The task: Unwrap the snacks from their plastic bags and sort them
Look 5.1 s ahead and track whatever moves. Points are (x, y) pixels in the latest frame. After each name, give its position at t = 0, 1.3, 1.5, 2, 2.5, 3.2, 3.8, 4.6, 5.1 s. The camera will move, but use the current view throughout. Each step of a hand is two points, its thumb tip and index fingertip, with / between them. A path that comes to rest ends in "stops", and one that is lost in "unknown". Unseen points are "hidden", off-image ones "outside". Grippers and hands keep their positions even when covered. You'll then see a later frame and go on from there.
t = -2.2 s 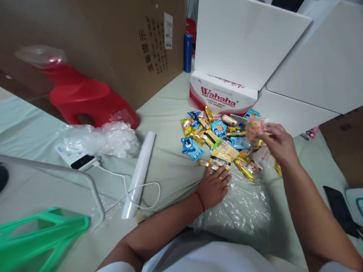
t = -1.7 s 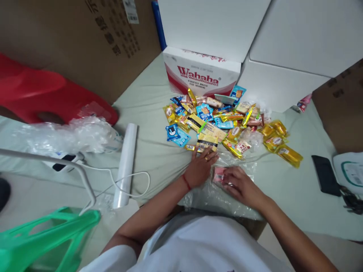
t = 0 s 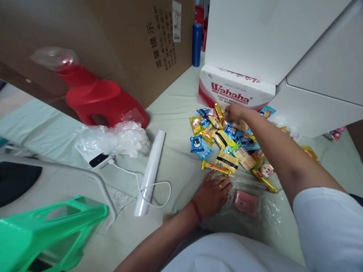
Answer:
pink snack packet: (246, 202) (243, 200) (239, 199) (241, 202) (243, 201) (264, 209) (257, 207) (233, 198) (236, 200)
pink snack packet: (239, 125) (242, 195) (238, 194) (240, 198) (243, 198) (263, 205) (257, 204) (233, 194) (236, 197)
left hand: (229, 196)/(234, 187) (226, 193)/(234, 184) (225, 193)/(234, 184) (228, 195)/(235, 186) (228, 196)/(235, 186) (228, 195)/(235, 186) (227, 195)/(235, 185) (224, 193)/(235, 185) (214, 191)/(228, 189)
right hand: (219, 109)/(227, 112) (245, 208)/(242, 194) (242, 209)/(240, 194) (242, 211)/(241, 197) (251, 214)/(248, 202) (267, 217)/(262, 207) (262, 217)/(260, 201) (238, 211)/(237, 194) (253, 216)/(246, 200)

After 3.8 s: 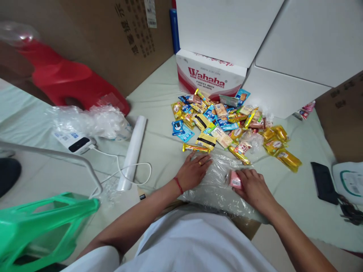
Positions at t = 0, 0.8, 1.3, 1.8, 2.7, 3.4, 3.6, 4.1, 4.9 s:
pink snack packet: (235, 181) (214, 174) (216, 175) (219, 175) (219, 175) (219, 175) (218, 172) (217, 168) (223, 173)
pink snack packet: (235, 178) (214, 172) (216, 172) (219, 173) (219, 173) (219, 173) (218, 171) (217, 165) (224, 170)
clear plastic wrap sheet: (218, 187) (218, 187) (218, 187) (219, 189) (220, 169) (228, 172) (225, 168) (233, 167) (236, 172)
left hand: (206, 170)/(213, 162) (203, 168)/(214, 161) (193, 166)/(205, 163) (190, 203)/(200, 185) (198, 165)/(194, 155) (205, 164)/(205, 153) (205, 160)/(203, 164) (212, 165)/(217, 166) (221, 167)/(219, 166)
right hand: (237, 185)/(235, 173) (215, 182)/(215, 169) (225, 182)/(221, 170) (240, 211)/(233, 207) (244, 174)/(245, 176) (218, 147)/(216, 149) (218, 149)/(218, 154) (215, 185)/(209, 178) (240, 181)/(240, 185)

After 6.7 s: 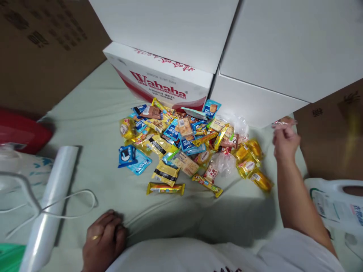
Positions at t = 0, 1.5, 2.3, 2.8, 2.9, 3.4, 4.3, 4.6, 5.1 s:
clear plastic wrap sheet: (225, 164) (186, 197) (185, 205) (172, 212) (174, 216) (185, 211) (162, 242) (174, 250) (194, 224)
left hand: (121, 223)/(122, 222) (166, 213)/(163, 209) (159, 197)/(160, 200) (159, 222)/(163, 217) (143, 208)/(148, 214) (144, 191)/(148, 202) (135, 195)/(148, 209) (133, 190)/(146, 203) (173, 231)/(183, 221)
right hand: (277, 129)/(269, 129) (188, 210)/(183, 200) (207, 208)/(206, 194) (171, 226)/(176, 214) (193, 219)/(197, 207) (225, 203)/(228, 197) (172, 263)/(177, 257) (190, 242)/(200, 231) (201, 196)/(204, 193)

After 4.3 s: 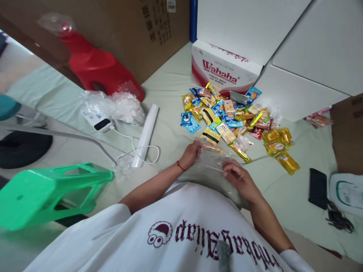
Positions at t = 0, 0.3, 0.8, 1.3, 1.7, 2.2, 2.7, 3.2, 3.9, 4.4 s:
clear plastic wrap sheet: (213, 168) (218, 176) (231, 169) (230, 163) (230, 178) (223, 178) stops
green-edged cracker packet: (226, 133) (226, 133) (226, 133) (226, 133) (226, 133) (237, 126) (223, 163) (220, 164) stops
left hand: (198, 137)/(200, 151) (194, 135)/(198, 149) (217, 168)/(223, 165) (219, 170)/(224, 163) (213, 174)/(219, 163) (215, 170)/(220, 159) (207, 163)/(214, 155) (205, 161)/(210, 154) (200, 164)/(206, 154) (200, 164)/(205, 154)
right hand: (224, 173)/(224, 175) (236, 166)/(237, 169) (238, 152)/(238, 153) (222, 186)/(213, 182) (246, 165)/(240, 165) (235, 135)/(240, 125) (226, 171)/(226, 159) (225, 161)/(223, 168) (234, 134)/(231, 133) (230, 110)/(230, 108)

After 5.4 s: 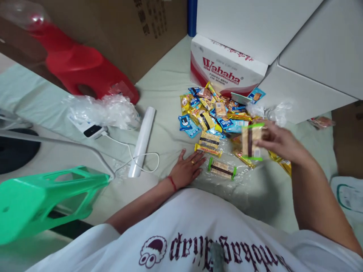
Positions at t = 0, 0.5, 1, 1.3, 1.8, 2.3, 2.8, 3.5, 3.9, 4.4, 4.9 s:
clear plastic wrap sheet: (227, 184) (227, 184) (227, 184) (215, 184) (221, 166) (230, 170) (220, 169) (226, 168) (227, 169) (228, 170) (225, 169)
green-edged cracker packet: (228, 146) (216, 161) (221, 166) (221, 166) (221, 166) (221, 166) (219, 168) (219, 164) (219, 165) (224, 168) (223, 168)
left hand: (201, 169)/(207, 159) (201, 169)/(208, 159) (196, 174)/(202, 162) (189, 191)/(196, 182) (197, 156)/(195, 159) (203, 161)/(209, 158) (214, 170)/(216, 167) (202, 161)/(199, 158) (215, 166)/(217, 167) (222, 169)/(221, 164) (224, 174)/(218, 165)

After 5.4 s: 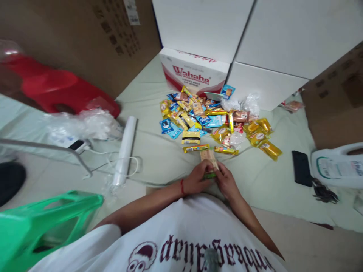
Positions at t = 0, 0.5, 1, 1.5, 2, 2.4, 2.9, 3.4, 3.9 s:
clear plastic wrap sheet: (209, 162) (296, 134) (289, 101) (288, 104) stops
green-edged cracker packet: (209, 163) (296, 135) (289, 102) (288, 105) stops
green-edged cracker packet: (209, 162) (296, 134) (289, 100) (288, 103) stops
crumpled clear plastic wrap: (231, 105) (231, 105) (231, 105) (224, 108) (196, 160) (203, 155) (199, 152) (204, 155) (204, 153)
left hand: (213, 183)/(213, 174) (170, 165)/(170, 163) (170, 165)/(171, 164) (170, 165)/(172, 165) (191, 153)/(196, 156) (191, 153)/(190, 153) (198, 149)/(199, 147) (193, 149)/(193, 151) (194, 148)/(190, 152)
right hand: (211, 169)/(209, 162) (301, 133)/(304, 135) (292, 98)/(290, 97) (226, 108)/(225, 105) (197, 158)/(200, 161) (211, 152)/(214, 154) (210, 165)/(205, 164) (213, 152)/(212, 153) (217, 159)/(213, 160)

